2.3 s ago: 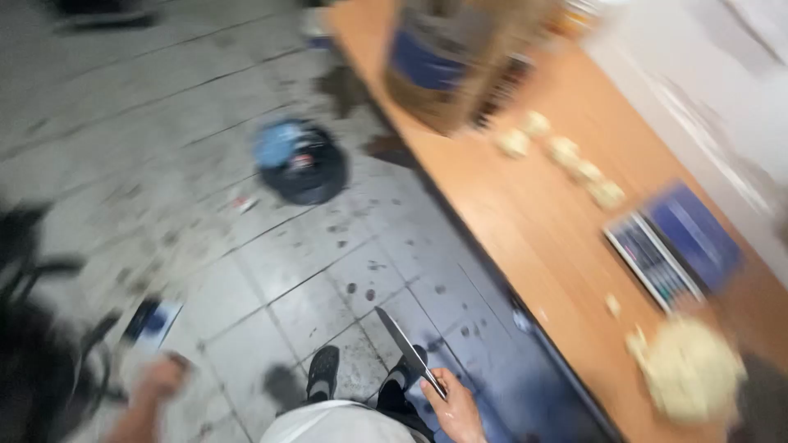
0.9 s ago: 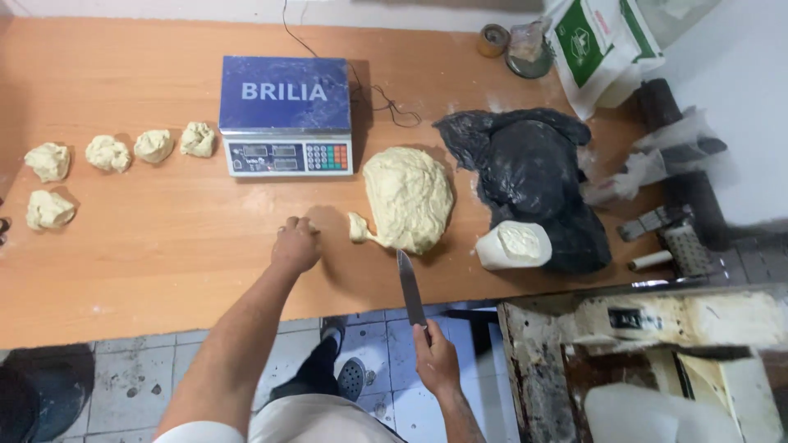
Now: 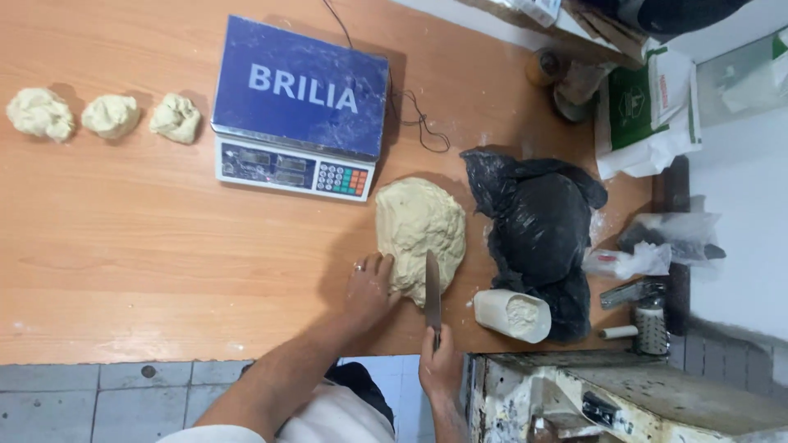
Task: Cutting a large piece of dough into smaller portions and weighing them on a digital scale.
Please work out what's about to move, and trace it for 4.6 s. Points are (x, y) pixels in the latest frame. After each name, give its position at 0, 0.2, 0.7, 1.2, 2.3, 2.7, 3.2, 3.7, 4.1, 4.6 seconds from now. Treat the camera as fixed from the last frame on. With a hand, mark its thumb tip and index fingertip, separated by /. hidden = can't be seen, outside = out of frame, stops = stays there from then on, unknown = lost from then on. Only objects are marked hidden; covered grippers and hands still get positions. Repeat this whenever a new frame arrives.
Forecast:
kitchen knife: (433, 298) (422, 284) (393, 269) (390, 273) (411, 341) (438, 341) (414, 235) (403, 230) (426, 323) (399, 254)
large dough mass: (420, 234) (420, 234) (420, 234) (420, 234) (429, 245) (440, 249) (431, 243) (430, 248) (413, 258) (418, 231)
small dough portion: hidden hidden (393, 277) (391, 271) (343, 88) stops
left hand: (402, 292)/(389, 255) (389, 287)/(391, 275) (382, 284)/(379, 269) (387, 289)/(371, 252) (396, 219)/(406, 190) (424, 261)/(427, 235) (393, 250)/(391, 231) (388, 246)/(387, 231) (369, 262)/(358, 241) (376, 266)/(369, 253)
right hand: (430, 328)/(430, 328) (427, 318)/(430, 315) (410, 299)/(412, 295) (401, 314)/(406, 311) (406, 368)/(410, 372) (430, 371)/(426, 379) (421, 266)/(428, 269) (415, 257)/(419, 255) (437, 362)/(447, 365) (414, 295)/(416, 295)

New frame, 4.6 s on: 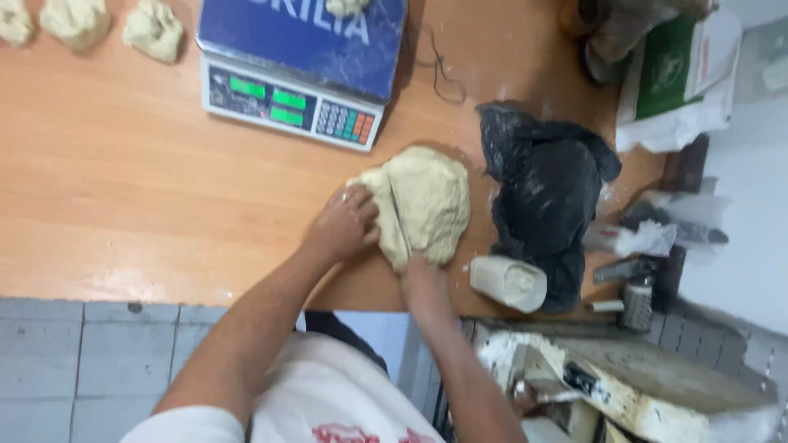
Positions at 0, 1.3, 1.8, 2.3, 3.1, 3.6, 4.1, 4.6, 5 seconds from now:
kitchen knife: (401, 225) (408, 245) (418, 264) (421, 262) (416, 277) (414, 278) (396, 301) (385, 261) (352, 236)
large dough mass: (421, 204) (423, 218) (430, 215) (428, 204) (426, 226) (435, 232) (435, 236) (427, 234) (427, 234)
left hand: (377, 235)/(371, 221) (399, 271)/(388, 229) (375, 281)/(372, 239) (377, 279)/(368, 260) (327, 304)/(321, 262) (276, 299)/(248, 226) (220, 283)/(242, 249) (336, 89)/(331, 65) (253, 272)/(266, 241)
right hand: (413, 269)/(414, 268) (422, 286)/(432, 283) (429, 304)/(435, 300) (430, 311)/(440, 312) (426, 309)/(435, 310) (417, 316)/(426, 317) (382, 315)/(381, 326) (380, 290)/(385, 298) (355, 268)/(360, 271)

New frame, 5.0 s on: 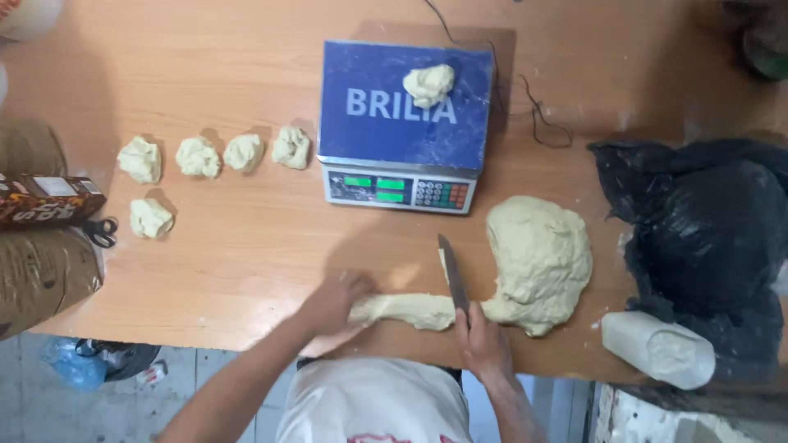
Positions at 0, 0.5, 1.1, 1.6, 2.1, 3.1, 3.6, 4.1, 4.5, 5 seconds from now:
kitchen knife: (454, 278) (337, 315) (370, 324) (475, 305) (418, 301) (421, 295) (426, 134) (425, 131) (419, 129) (434, 96)
tiny dough scrap: hidden (332, 318) (307, 273) hidden hidden hidden hidden hidden hidden hidden
tiny dough scrap: hidden hidden hidden hidden hidden hidden hidden (401, 124) (410, 219) (322, 283)
left hand: (368, 320)/(376, 290) (321, 328)/(333, 315) (295, 270)/(295, 264) (413, 85)/(403, 40) (350, 335)/(350, 301) (388, 202)/(381, 188) (397, 133)/(398, 121) (403, 168)/(383, 143) (391, 208)/(407, 206) (324, 303)/(325, 290)
right hand: (459, 312)/(466, 312) (336, 350)/(350, 350) (363, 358)/(371, 360) (466, 335)/(468, 337) (416, 336)/(423, 339) (412, 324)/(419, 334) (448, 175)/(457, 173) (444, 164)/(455, 165) (438, 157)/(452, 154) (438, 147)/(453, 124)

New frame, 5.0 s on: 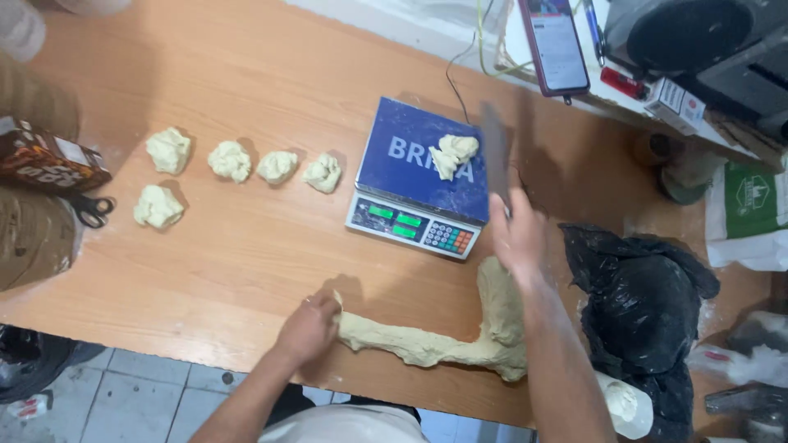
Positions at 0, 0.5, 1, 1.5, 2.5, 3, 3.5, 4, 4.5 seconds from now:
kitchen knife: (496, 158) (397, 332) (360, 339) (348, 337) (351, 341) (356, 343) (398, 323) (475, 247) (402, 219)
small dough portion: (453, 155) (453, 155) (453, 155) (453, 155) (453, 155) (453, 155) (453, 155) (453, 155) (408, 174)
left hand: (337, 319)/(339, 307) (328, 318)/(338, 294) (322, 314)/(320, 291) (322, 291)/(329, 274) (350, 317)/(349, 311) (462, 161)/(465, 129) (300, 293)/(299, 289) (355, 286)/(356, 277) (368, 149)/(399, 149)
right hand: (494, 196)/(504, 181) (395, 363)/(399, 372) (367, 374)/(373, 380) (360, 374)/(367, 378) (367, 368)/(372, 369) (377, 370)/(375, 358) (401, 353)/(399, 355) (473, 275)/(472, 279) (421, 257)/(422, 252)

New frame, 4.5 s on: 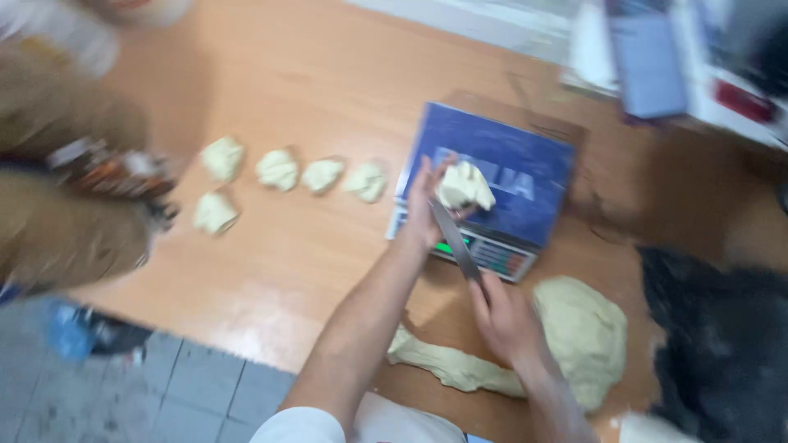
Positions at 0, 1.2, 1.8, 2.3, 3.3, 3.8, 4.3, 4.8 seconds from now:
kitchen knife: (454, 241) (423, 364) (462, 379) (512, 344) (527, 240) (432, 366) (429, 325) (500, 374)
small dough portion: (464, 187) (278, 211) stops
small dough portion: hidden (410, 346) (507, 193) (519, 182) stops
left hand: (422, 159)/(456, 158) (401, 360)/(416, 336) (513, 207)/(518, 161) (419, 300)/(417, 281) (452, 277)/(456, 277) (419, 352)/(420, 343) (416, 348)/(411, 337) (516, 181)/(509, 178)
right hand: (473, 285)/(475, 278) (415, 403)/(423, 408) (454, 411)/(458, 416) (504, 374)/(505, 378) (526, 281)/(530, 284) (425, 404)/(433, 412) (420, 361)/(428, 367) (488, 403)/(488, 411)

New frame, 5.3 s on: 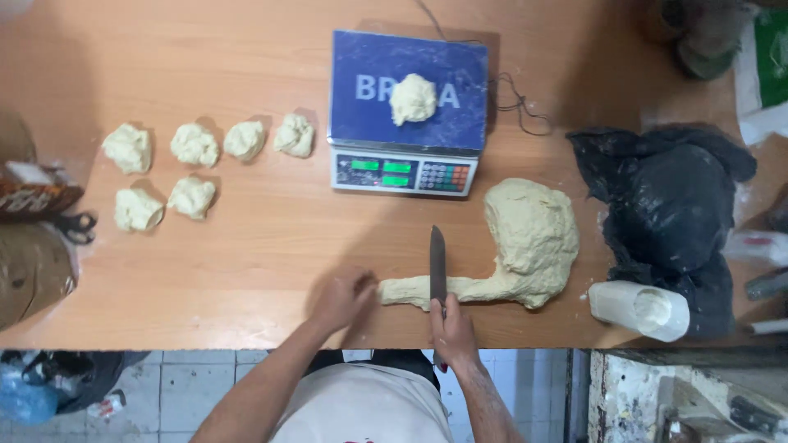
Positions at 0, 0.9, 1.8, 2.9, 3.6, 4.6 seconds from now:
kitchen knife: (438, 271) (418, 118) (430, 280) (499, 279) (485, 289) (426, 305)
small dough portion: (414, 100) (395, 93) (245, 200) stops
small dough portion: hidden hidden (410, 293) (421, 100) (396, 86) (396, 86)
left hand: (373, 285)/(373, 279) (379, 93)/(378, 82) (405, 306)/(406, 271) (437, 104)/(417, 73) (446, 300)/(441, 279) (408, 295)/(418, 281)
right hand: (434, 302)/(441, 308) (420, 155)/(430, 159) (429, 316)/(438, 320) (490, 313)/(496, 316) (479, 324)/(483, 330) (428, 339)/(439, 339)

